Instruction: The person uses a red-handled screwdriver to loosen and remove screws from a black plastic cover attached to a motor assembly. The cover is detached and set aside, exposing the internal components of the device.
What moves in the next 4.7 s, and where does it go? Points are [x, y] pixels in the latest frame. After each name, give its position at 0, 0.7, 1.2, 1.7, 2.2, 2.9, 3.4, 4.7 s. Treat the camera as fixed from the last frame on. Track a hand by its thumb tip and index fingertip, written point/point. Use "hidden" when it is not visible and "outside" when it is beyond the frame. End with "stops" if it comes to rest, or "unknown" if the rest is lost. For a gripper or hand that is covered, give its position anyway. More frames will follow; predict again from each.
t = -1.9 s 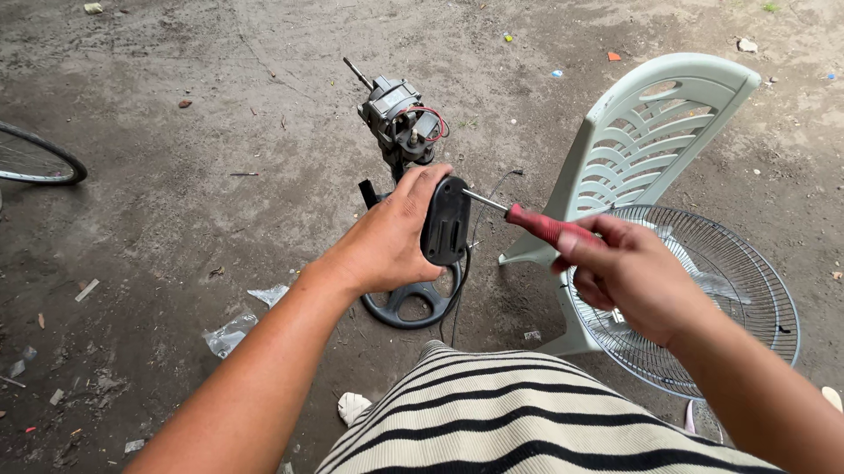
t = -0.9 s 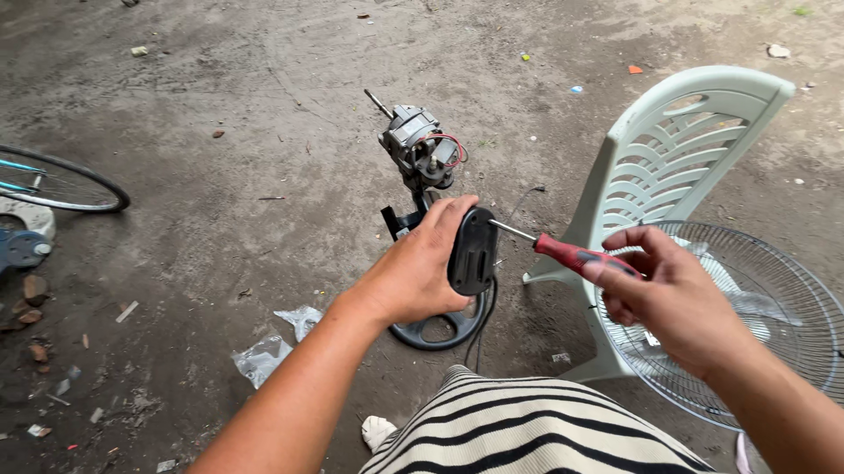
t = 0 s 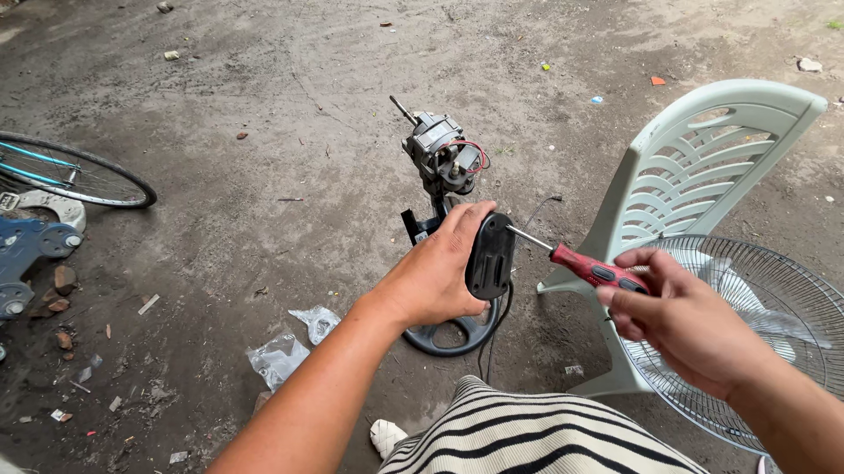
red-handled screwdriver: [576, 263] [589, 252] [575, 271] [584, 265] [577, 264] [584, 257] [581, 244] [582, 226]
right hand: [612, 286]/[613, 271] [629, 289]/[638, 268] [631, 287]/[614, 316] [602, 301]/[616, 281] [613, 278]/[615, 311] [616, 265]/[613, 285] [611, 268]/[619, 244] [605, 231]/[626, 203]

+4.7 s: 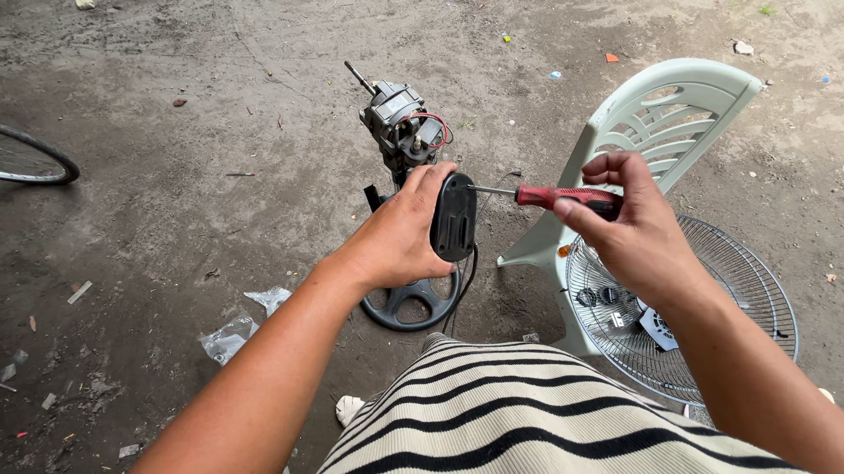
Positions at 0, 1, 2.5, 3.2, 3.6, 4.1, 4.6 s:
right hand: [565, 202]/[586, 174] [577, 208]/[590, 169] [591, 187]/[579, 201] [581, 198]/[583, 192] [574, 206]/[585, 176] [589, 186]/[571, 206] [582, 223]/[591, 206]

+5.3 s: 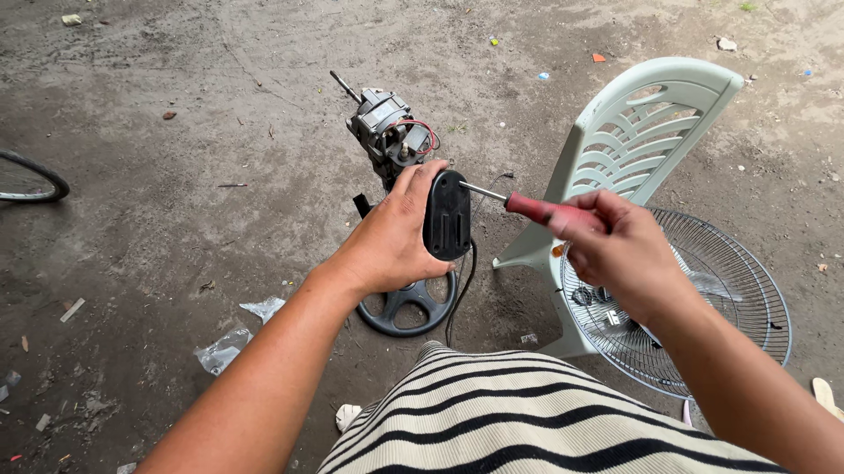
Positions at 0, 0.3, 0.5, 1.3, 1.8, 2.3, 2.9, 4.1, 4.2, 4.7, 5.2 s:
red-handled screwdriver: [533, 209] [531, 230] [528, 237] [513, 214] [520, 226] [520, 204] [508, 247] [543, 231] [539, 215] [501, 194] [498, 193]
black oval plastic cover: [447, 215] [448, 215] [446, 210] [448, 211] [439, 200] [446, 204] [437, 193] [435, 200] [437, 201] stops
left hand: [451, 261]/[444, 159] [456, 264]/[441, 156] [454, 265]/[439, 152] [455, 264]/[435, 151] [450, 254]/[424, 144] [455, 253]/[433, 144] [452, 249]/[424, 142] [447, 253]/[423, 146] stops
right hand: [555, 215]/[551, 217] [565, 229]/[551, 250] [545, 257]/[540, 252] [531, 237]/[541, 212] [541, 249]/[551, 226] [538, 227]/[549, 203] [531, 273]/[530, 241] [563, 245]/[559, 229] [559, 239]/[562, 212] [519, 215]/[526, 190] [531, 226]/[535, 188]

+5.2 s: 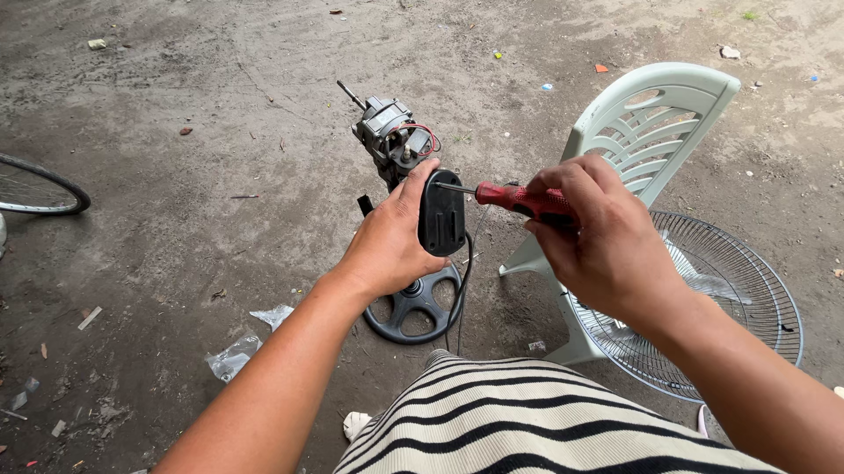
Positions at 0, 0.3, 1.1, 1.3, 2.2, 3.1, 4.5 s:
red-handled screwdriver: [502, 196] [508, 194] [517, 188] [513, 190] [521, 196] [521, 220] [518, 215]
black oval plastic cover: [442, 212] [443, 215] [443, 211] [444, 210] [447, 223] stops
left hand: [449, 258]/[432, 157] [451, 254]/[436, 158] [445, 264]/[442, 161] [449, 260]/[445, 156] [440, 274]/[452, 167] [437, 280]/[455, 185] [433, 277]/[448, 181]
right hand: [534, 227]/[538, 191] [540, 218]/[536, 193] [544, 216]/[551, 186] [540, 216]/[545, 187] [547, 208]/[557, 184] [549, 246]/[564, 225] [552, 219]/[546, 234]

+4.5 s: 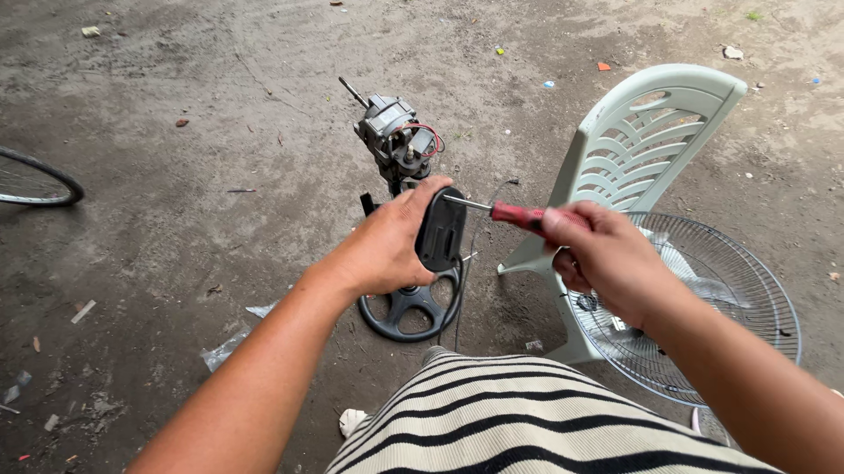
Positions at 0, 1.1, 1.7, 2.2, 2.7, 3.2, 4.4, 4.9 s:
right hand: [552, 220]/[546, 235] [554, 247]/[562, 227] [561, 227]/[561, 215] [559, 193]/[547, 219] [558, 214]/[555, 208] [557, 230]/[569, 202] [554, 235]/[552, 232] [568, 239]/[568, 246]

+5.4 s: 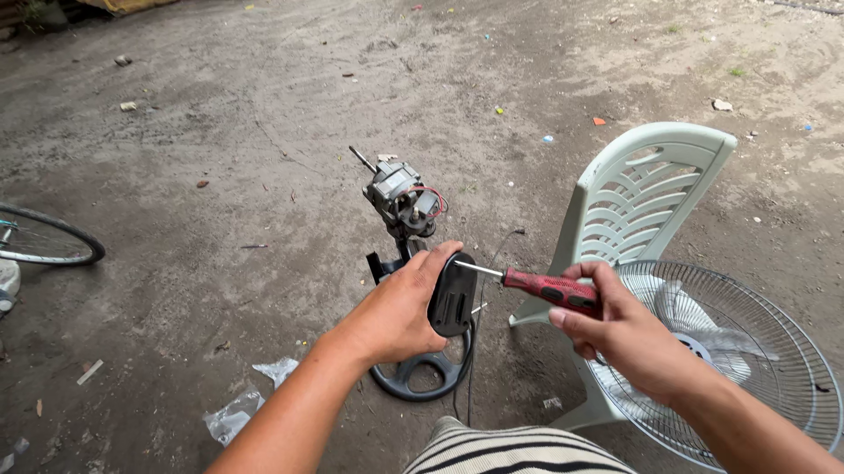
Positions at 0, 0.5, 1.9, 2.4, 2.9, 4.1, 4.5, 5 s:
right hand: [562, 312]/[565, 291] [568, 264]/[562, 302] [566, 296]/[573, 271] [564, 274]/[561, 290] [566, 293]/[574, 264] [572, 282]/[575, 289] [573, 290]/[586, 263] [578, 274]/[578, 295]

